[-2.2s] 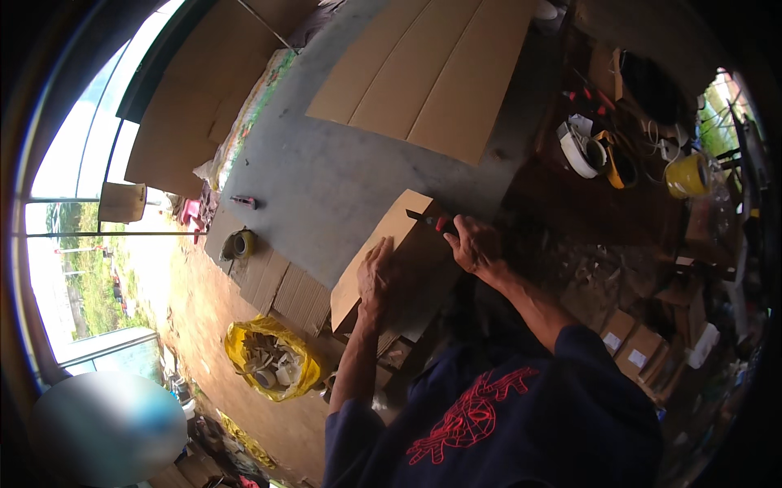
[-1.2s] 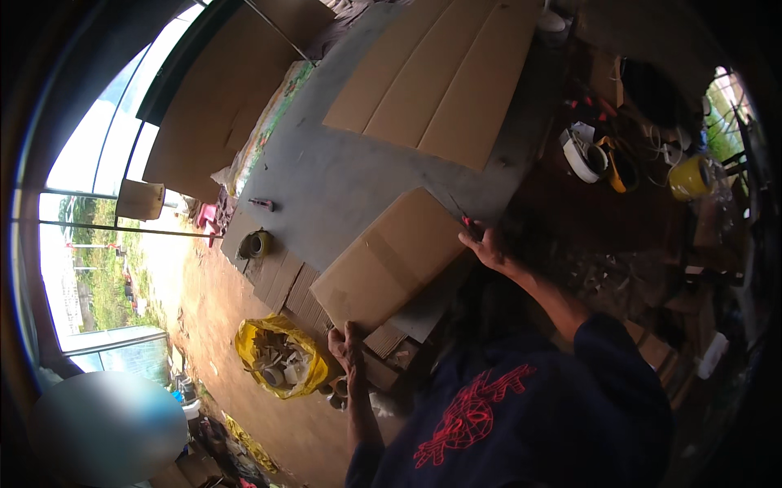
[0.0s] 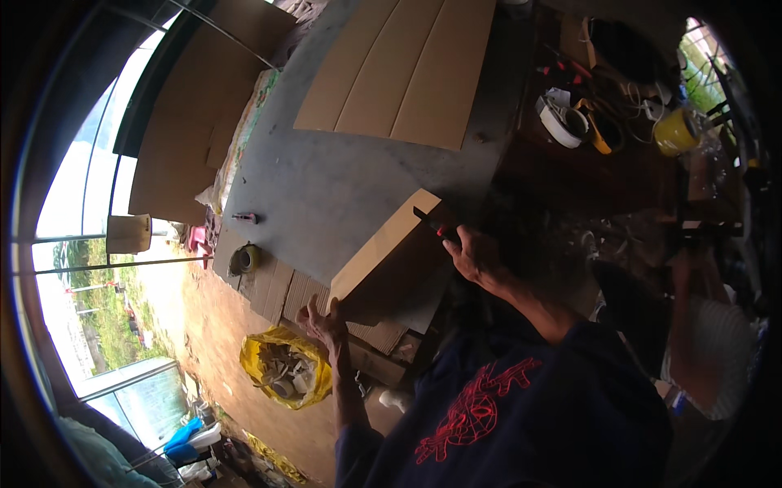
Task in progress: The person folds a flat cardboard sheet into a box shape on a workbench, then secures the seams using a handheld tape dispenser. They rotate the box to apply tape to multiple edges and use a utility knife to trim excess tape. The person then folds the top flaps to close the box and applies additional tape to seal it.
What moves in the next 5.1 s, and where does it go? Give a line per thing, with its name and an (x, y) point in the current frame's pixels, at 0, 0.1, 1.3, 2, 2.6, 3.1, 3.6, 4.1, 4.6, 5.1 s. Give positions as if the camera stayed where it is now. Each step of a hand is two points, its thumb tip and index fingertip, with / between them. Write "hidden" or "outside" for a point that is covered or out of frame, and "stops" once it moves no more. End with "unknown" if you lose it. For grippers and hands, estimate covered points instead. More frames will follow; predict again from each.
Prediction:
triangular cardboard box: (393, 260) (393, 260) (385, 259) (348, 264) (345, 278) (336, 276) (340, 279) (346, 275) (348, 282) (357, 278)
red and black utility knife: (437, 228) (437, 228) hidden (467, 184) stops
left hand: (331, 302)/(318, 296) (337, 295)/(320, 286) (446, 253)/(451, 221) (377, 293)/(353, 301) (307, 292)/(294, 274) (295, 293)/(290, 277) (299, 291)/(300, 276) (300, 287)/(300, 272) (306, 288)/(295, 258) (323, 284)/(299, 251)
right hand: (445, 242)/(459, 241) (446, 244)/(459, 242) (510, 224)/(519, 214) (347, 220)/(321, 213) (336, 225)/(358, 225) (308, 238)/(305, 240) (317, 251)/(303, 224) (310, 243)/(329, 232) (311, 250)/(322, 248) (329, 243)/(317, 251)

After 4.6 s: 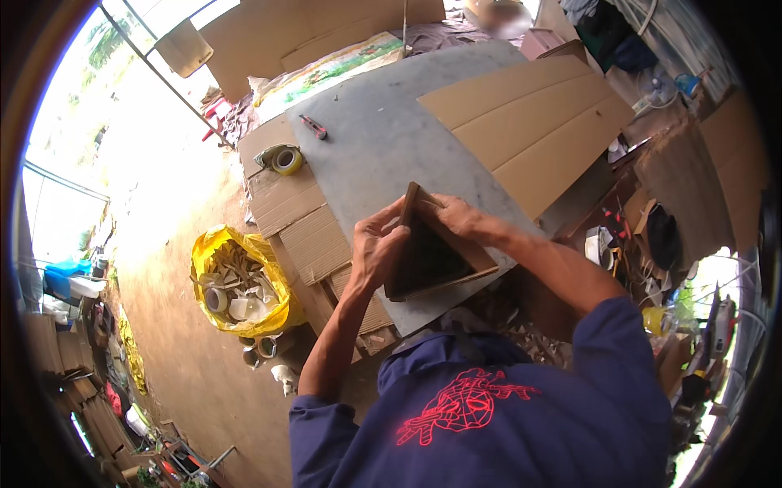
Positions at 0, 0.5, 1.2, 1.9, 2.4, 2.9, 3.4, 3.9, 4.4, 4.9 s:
triangular cardboard box: (433, 250) (439, 253) (435, 253) (442, 278) (442, 282) (447, 281) (433, 285) (431, 295) (451, 281) (453, 271)
left hand: (406, 228)/(412, 197) (416, 236)/(415, 195) (408, 189)/(425, 192) (430, 190)/(428, 210) (433, 190)/(428, 209) (437, 189)/(432, 211) (441, 183)/(429, 203) (438, 222)/(435, 214) (440, 217)/(438, 213) (435, 215)/(432, 199)
right hand: (419, 202)/(413, 208) (431, 210)/(411, 206) (429, 211)/(426, 217) (435, 224)/(429, 233) (462, 259)/(442, 230) (482, 287)/(461, 250) (423, 285)/(437, 216) (424, 295)/(437, 215) (472, 307)/(475, 255) (468, 279)/(472, 248)

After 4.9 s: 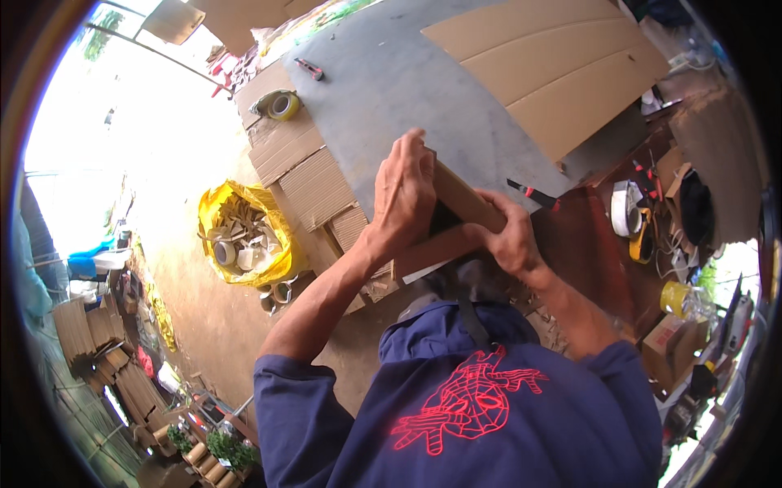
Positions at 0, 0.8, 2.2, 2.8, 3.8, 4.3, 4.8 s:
triangular cardboard box: (446, 220) (416, 201) (404, 202) (400, 196) (406, 196) (406, 200) (413, 195)
yellow tape dispenser: (641, 237) (641, 237) (641, 237) (643, 233) (646, 251) (656, 277) (654, 277)
left hand: (424, 154)/(422, 136) (384, 172)/(374, 189) (359, 148)/(349, 166) (359, 141)/(344, 165) (362, 146)/(347, 156) (368, 148)/(354, 165) (376, 141)/(363, 159)
right hand: (464, 229)/(472, 193) (442, 237)/(446, 205) (502, 232)/(500, 225) (631, 245)/(642, 239) (631, 256)/(636, 265) (637, 263)/(655, 265) (603, 209)/(619, 208)

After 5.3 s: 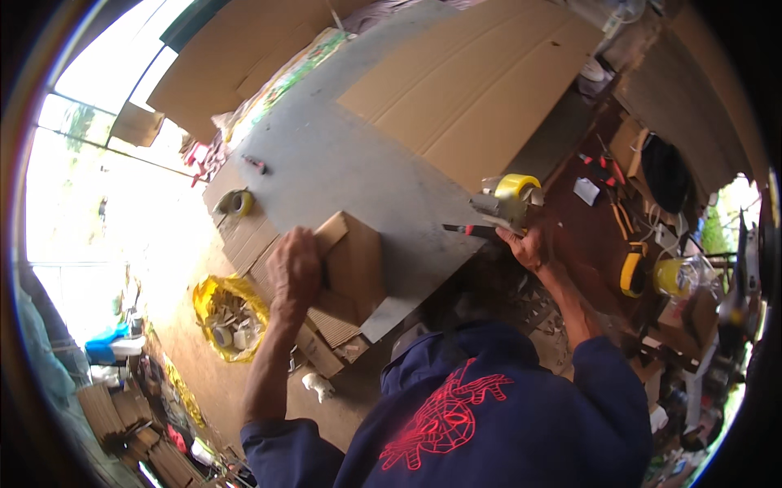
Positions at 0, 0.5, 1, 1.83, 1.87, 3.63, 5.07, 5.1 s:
triangular cardboard box: (343, 266) (329, 282) (326, 277) (317, 281) (317, 281) (318, 280) (345, 276) (344, 277)
white tape dispenser with yellowish roll: (508, 203) (408, 217) (377, 244) (369, 259) (368, 258) (378, 268) (417, 295) (417, 295)
left hand: (312, 234)/(309, 236) (348, 252)/(349, 228) (325, 231)/(324, 230) (318, 205)/(325, 214) (319, 205)/(326, 215) (330, 293)/(294, 234) (356, 287)/(330, 233) (356, 286)/(330, 233)
right hand: (500, 232)/(513, 221) (427, 240)/(425, 235) (382, 273)/(401, 243) (360, 252)/(371, 263) (360, 252)/(371, 264) (369, 259)/(373, 278) (412, 289)/(408, 300) (410, 286)/(407, 297)

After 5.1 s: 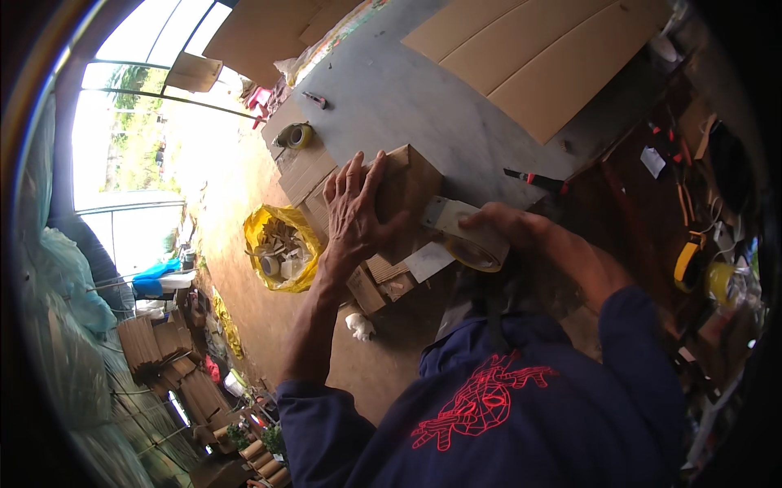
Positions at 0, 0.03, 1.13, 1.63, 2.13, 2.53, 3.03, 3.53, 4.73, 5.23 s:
triangular cardboard box: (393, 201) (393, 202) (389, 191) (367, 194) (370, 193) (370, 193) (370, 193) (370, 193) (370, 193) (364, 188)
white tape dispenser with yellowish roll: (467, 233) (466, 233) (493, 271) (529, 253) (477, 227) (403, 185) (349, 137) (370, 128) (388, 129) (412, 136)
left hand: (403, 214)/(381, 155) (404, 213)/(381, 155) (413, 176)/(378, 147) (393, 209)/(412, 183) (412, 191)/(425, 173) (353, 153)/(370, 156) (325, 124)/(332, 124) (322, 129)/(322, 124) (353, 145)/(353, 156) (368, 170)/(367, 172)
right hand: (461, 224)/(457, 237) (460, 221)/(457, 234) (481, 275)/(495, 268) (532, 250)/(528, 258) (491, 254)/(501, 228) (406, 210)/(415, 183) (334, 143)/(370, 141) (363, 136)/(390, 122) (367, 117)/(409, 136) (388, 125)/(426, 140)

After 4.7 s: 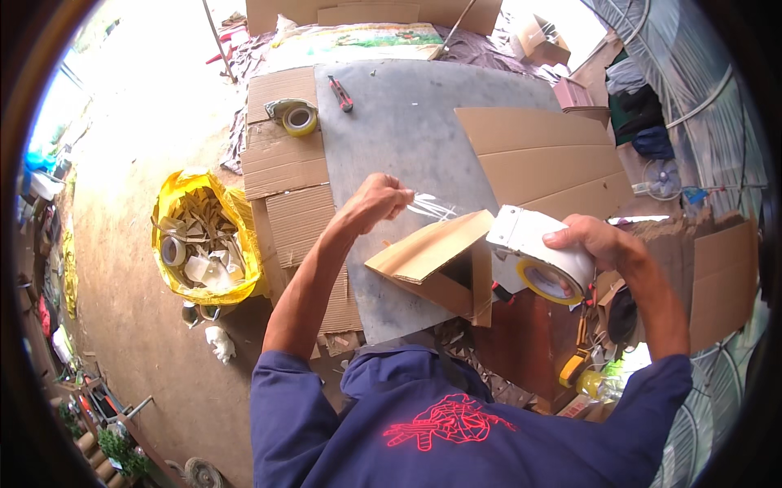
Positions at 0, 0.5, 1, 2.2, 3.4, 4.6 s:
triangular cardboard box: (442, 265) (449, 267) (477, 287) (488, 280) (499, 284) (505, 289)
white tape dispenser with yellowish roll: (541, 253) (538, 261) (533, 263) (533, 303) (493, 315) (494, 332)
left hand: (411, 196)/(403, 205) (409, 228)/(399, 227) (485, 271)/(460, 209) (467, 266)/(450, 214) (465, 282)/(459, 233) (478, 279)/(490, 252)
right hand: (546, 239)/(541, 263) (538, 246)/(533, 264) (533, 250)/(523, 257) (539, 296)/(524, 312) (491, 299)/(477, 313) (495, 325)/(482, 332)

